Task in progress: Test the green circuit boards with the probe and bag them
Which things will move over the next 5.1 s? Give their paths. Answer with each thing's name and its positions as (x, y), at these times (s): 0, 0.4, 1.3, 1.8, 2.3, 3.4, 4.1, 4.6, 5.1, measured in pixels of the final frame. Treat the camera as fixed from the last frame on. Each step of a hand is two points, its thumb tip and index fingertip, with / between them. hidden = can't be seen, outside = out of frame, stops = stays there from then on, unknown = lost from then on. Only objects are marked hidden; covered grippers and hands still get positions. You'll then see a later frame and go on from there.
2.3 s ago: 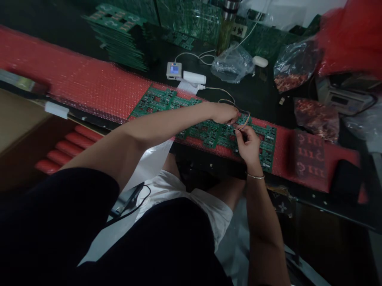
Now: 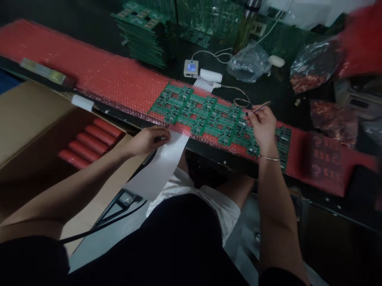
test probe with white cable: (252, 111) (237, 101) (233, 104) (234, 104) (234, 104) (230, 127) (230, 127) (235, 123) (234, 124)
left hand: (169, 141)/(169, 143) (206, 122)/(206, 125) (219, 116)/(221, 119) (227, 114)/(227, 118) (226, 117)/(230, 118) (174, 146)/(176, 142) (172, 144)/(173, 147) (216, 140)/(218, 143) (220, 138)/(220, 140)
right hand: (246, 114)/(247, 112) (232, 103)/(233, 106) (232, 106)/(231, 107) (233, 107)/(231, 107) (232, 106)/(231, 108) (225, 129)/(227, 131) (225, 129)/(228, 132) (230, 126)/(230, 129) (231, 125)/(230, 128)

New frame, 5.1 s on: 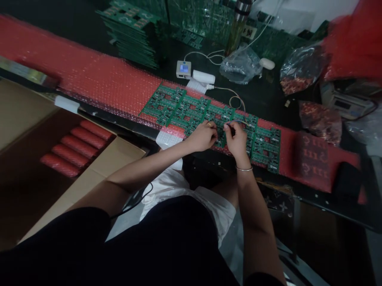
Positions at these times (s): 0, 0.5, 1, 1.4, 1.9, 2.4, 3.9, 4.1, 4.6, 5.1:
test probe with white cable: (229, 124) (224, 120) (214, 118) (213, 119) (214, 119) (213, 119) (223, 103) (213, 95) (206, 94) (207, 94)
left hand: (215, 138)/(216, 140) (213, 145)/(217, 143) (171, 137)/(175, 134) (168, 147)/(169, 143) (169, 146)/(170, 148) (192, 118)/(193, 121) (210, 125)/(214, 120) (198, 130)/(204, 120) (167, 151)/(169, 148) (167, 150)/(170, 146)
right hand: (226, 125)/(224, 128) (220, 121)/(219, 123) (213, 122)/(208, 122) (212, 123)/(208, 122) (212, 123)/(211, 121) (211, 123)/(211, 121) (220, 101)/(221, 102) (209, 94)/(210, 96) (203, 96)/(205, 100) (203, 97)/(205, 101)

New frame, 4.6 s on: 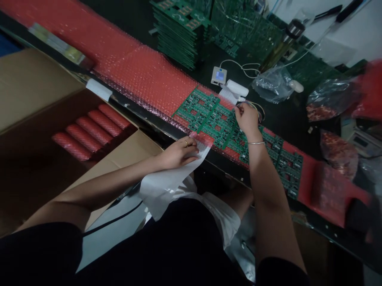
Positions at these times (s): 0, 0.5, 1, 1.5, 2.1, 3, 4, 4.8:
test probe with white cable: (239, 106) (239, 106) (239, 106) (238, 107) (241, 106) (229, 125) stops
left hand: (198, 158)/(198, 154) (196, 156)/(197, 152) (200, 157)/(203, 153) (200, 154)/(201, 156) (229, 115)/(228, 119) (224, 118)/(233, 120) (202, 155)/(204, 156) (217, 137)/(218, 141)
right hand: (235, 107)/(235, 111) (235, 108)/(235, 112) (235, 108)/(235, 111) (235, 107)/(235, 112) (239, 107)/(237, 109) (228, 127)/(228, 130) (224, 129)/(226, 132) (226, 129)/(225, 133)

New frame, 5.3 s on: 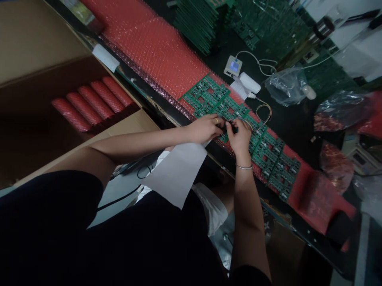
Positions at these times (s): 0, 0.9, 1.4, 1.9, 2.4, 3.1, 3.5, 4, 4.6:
test probe with white cable: (230, 122) (226, 110) (227, 109) (228, 108) (233, 115) (234, 115) (240, 110) (233, 82) (226, 83)
left hand: (220, 135)/(221, 137) (205, 146)/(208, 140) (204, 146)/(204, 148) (204, 146)/(203, 149) (221, 105)/(221, 109) (224, 105)/(224, 108) (223, 113)/(225, 111) (215, 128)/(219, 121) (195, 142)/(197, 137)
right hand: (228, 122)/(229, 127) (225, 113)/(223, 114) (225, 113)/(223, 112) (224, 113)/(224, 111) (232, 117)/(231, 117) (231, 117)/(230, 118) (238, 111)/(237, 111) (231, 81)/(231, 86) (223, 83)/(224, 86)

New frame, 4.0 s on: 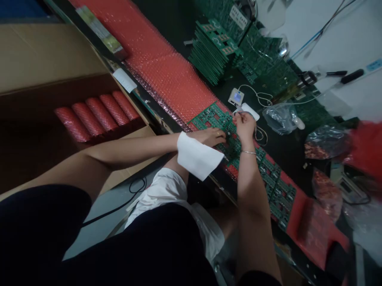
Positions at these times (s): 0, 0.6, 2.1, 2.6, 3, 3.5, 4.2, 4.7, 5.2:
test probe with white cable: (238, 112) (231, 111) (233, 110) (233, 111) (232, 110) (232, 111) (231, 111) (224, 124) (217, 127)
left hand: (221, 153)/(224, 146) (202, 165)/(203, 160) (191, 154)/(192, 155) (198, 132)/(198, 134) (218, 117)/(219, 120) (223, 117)/(221, 121) (218, 124)/(223, 125) (216, 118)/(224, 118) (190, 168)/(188, 171)
right hand: (236, 112)/(235, 115) (228, 111)/(229, 114) (231, 110)/(230, 112) (231, 111)/(229, 113) (230, 112)/(229, 113) (230, 114)/(228, 113) (230, 110)/(229, 114) (221, 125)/(221, 127) (214, 127)/(213, 129)

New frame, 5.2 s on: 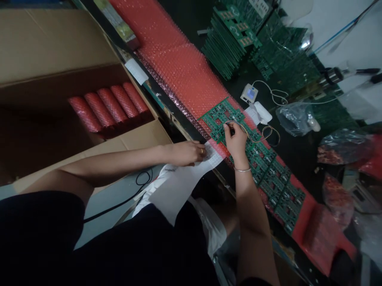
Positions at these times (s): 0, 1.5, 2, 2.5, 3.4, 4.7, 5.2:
test probe with white cable: (228, 124) (227, 122) (227, 122) (226, 118) (224, 110) stops
left hand: (198, 164)/(196, 167) (202, 149)/(203, 153) (215, 132)/(215, 135) (216, 131)/(218, 133) (200, 159)/(218, 138) (205, 157)/(209, 154) (204, 153)/(204, 156)

